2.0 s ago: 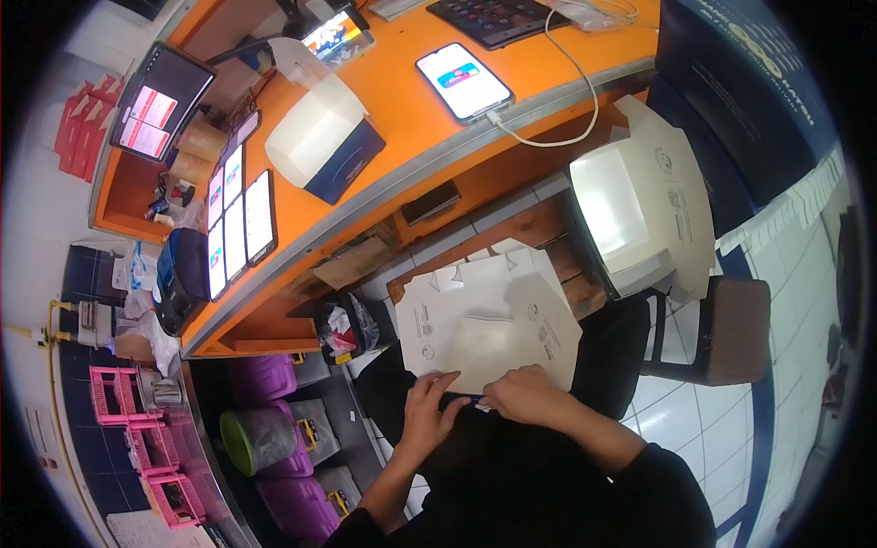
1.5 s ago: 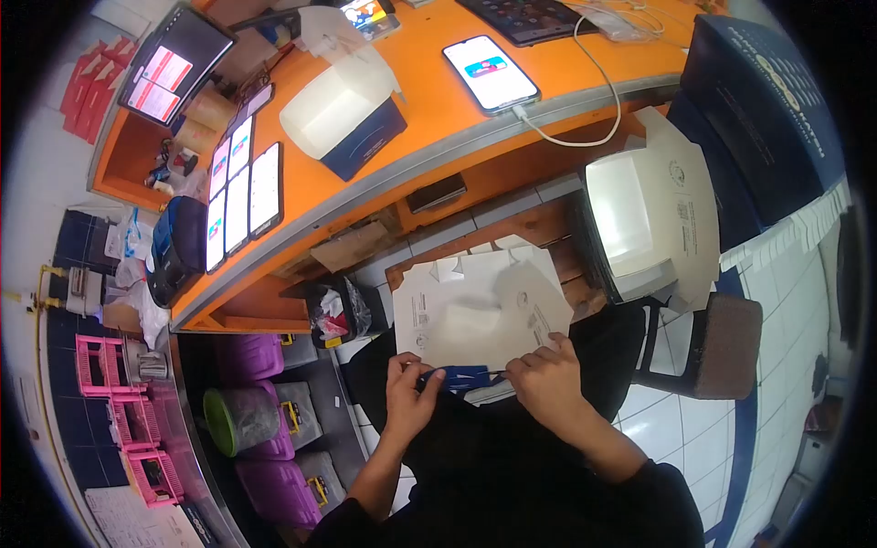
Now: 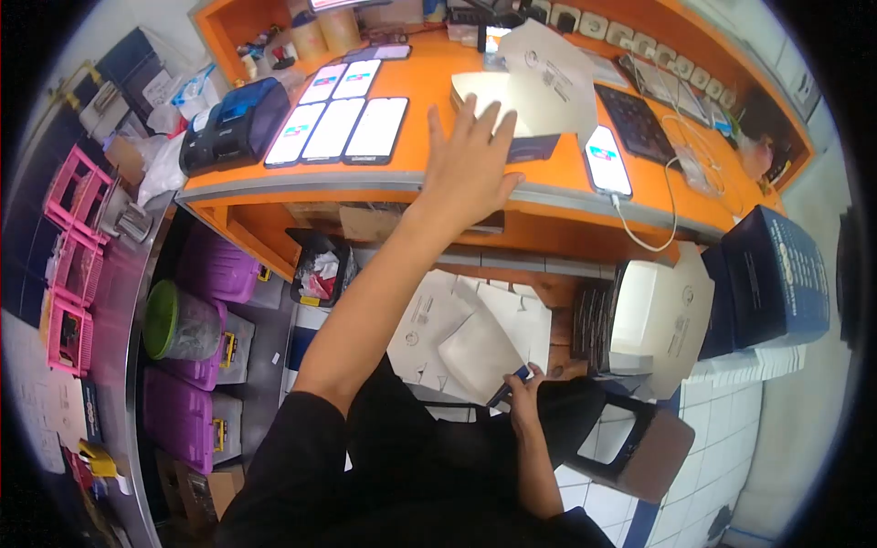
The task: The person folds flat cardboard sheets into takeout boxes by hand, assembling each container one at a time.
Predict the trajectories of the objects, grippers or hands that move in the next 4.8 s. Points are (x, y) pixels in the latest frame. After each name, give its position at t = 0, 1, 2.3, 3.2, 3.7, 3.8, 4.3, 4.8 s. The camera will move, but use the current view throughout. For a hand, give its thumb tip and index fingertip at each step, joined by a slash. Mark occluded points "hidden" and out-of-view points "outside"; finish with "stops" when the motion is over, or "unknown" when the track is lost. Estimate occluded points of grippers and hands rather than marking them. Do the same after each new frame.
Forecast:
navy and white cardboard takeout box: (469, 347) (479, 337) hidden hidden hidden hidden (470, 373) (471, 364)
navy and white cardboard takeout box: (521, 104) (407, 375) (488, 337) (476, 347) (475, 353) (476, 351) (443, 351) (455, 338)
left hand: (517, 154)/(512, 119) (459, 413)/(454, 409) (449, 323)/(442, 328) (432, 328)/(437, 321) (434, 332)/(435, 326) (433, 334)/(433, 328) (423, 341)/(434, 342) (465, 357)/(470, 347)
right hand: (506, 376)/(527, 362) (504, 390)/(509, 373) (531, 333)/(529, 329) (517, 332)/(513, 335) (514, 338)/(514, 342) (521, 336)/(519, 336) (465, 414)/(493, 337) (466, 407)/(478, 346)

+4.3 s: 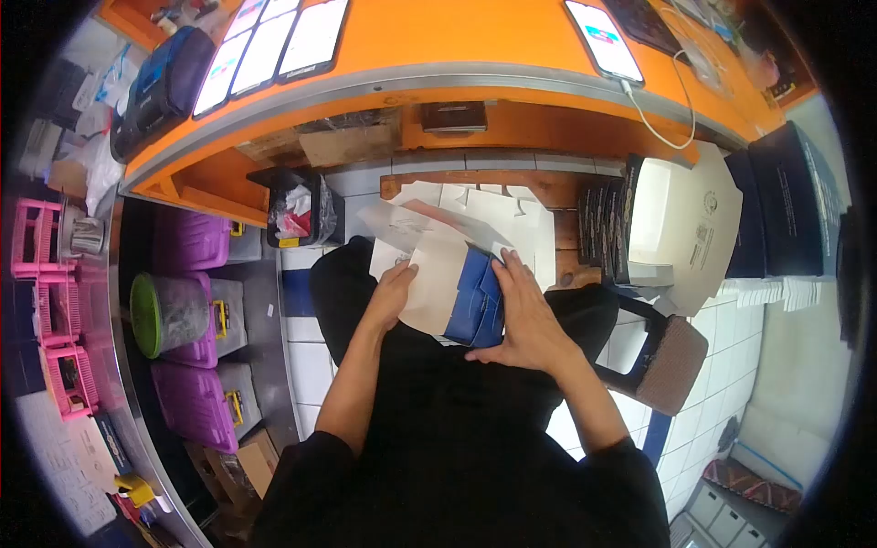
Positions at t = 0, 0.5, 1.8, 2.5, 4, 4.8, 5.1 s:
navy and white cardboard takeout box: (474, 299) (475, 293) (473, 307) (476, 301) hidden (508, 343) (493, 297)
navy and white cardboard takeout box: (438, 274) (450, 262) (455, 285) (449, 271) (548, 311) (488, 263) (482, 243)
left hand: (415, 267)/(427, 265) (466, 287)/(470, 272) (463, 308)/(458, 304) (447, 294)/(455, 294) (321, 429)/(360, 352) (486, 381)/(466, 328) (436, 299)/(411, 239)
right hand: (475, 351)/(496, 257) (475, 344)/(480, 273) (476, 355)/(487, 292) (479, 352)/(488, 292) (610, 332)/(621, 263) (557, 348)/(591, 257) (560, 276)/(553, 250)

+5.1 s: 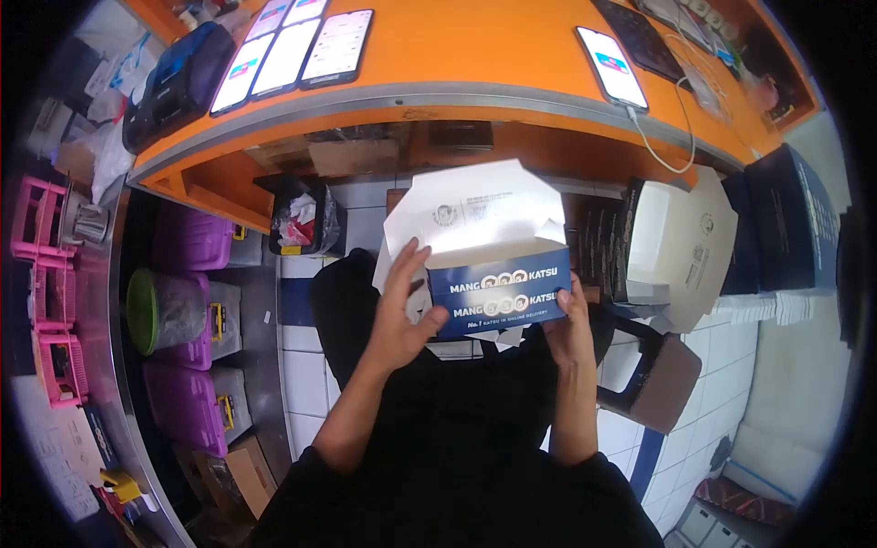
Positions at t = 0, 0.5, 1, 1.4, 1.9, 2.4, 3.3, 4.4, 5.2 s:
navy and white cardboard takeout box: (499, 310) (480, 302) (477, 315) hidden hidden hidden hidden hidden hidden
navy and white cardboard takeout box: (491, 258) (479, 273) (482, 272) (473, 285) (473, 281) hidden hidden hidden hidden
navy and white cardboard takeout box: (676, 242) (676, 242) (676, 242) (676, 242) (690, 245) (486, 301) (515, 303) (470, 286) (467, 284)
left hand: (446, 309)/(423, 250) (444, 278)/(434, 279) (435, 277)/(439, 277) (425, 279)/(418, 267) (412, 289)/(402, 278) (421, 278)/(410, 248) (430, 292)/(429, 268) (416, 274)/(428, 264) (418, 272)/(423, 272)
right hand: (563, 292)/(556, 267) (517, 291)/(513, 299) (507, 308)/(513, 283) (582, 286)/(588, 276) (629, 259)/(632, 252) (512, 349)/(512, 318) (616, 305)/(590, 264) (523, 278)/(519, 265) (516, 262)/(511, 267)

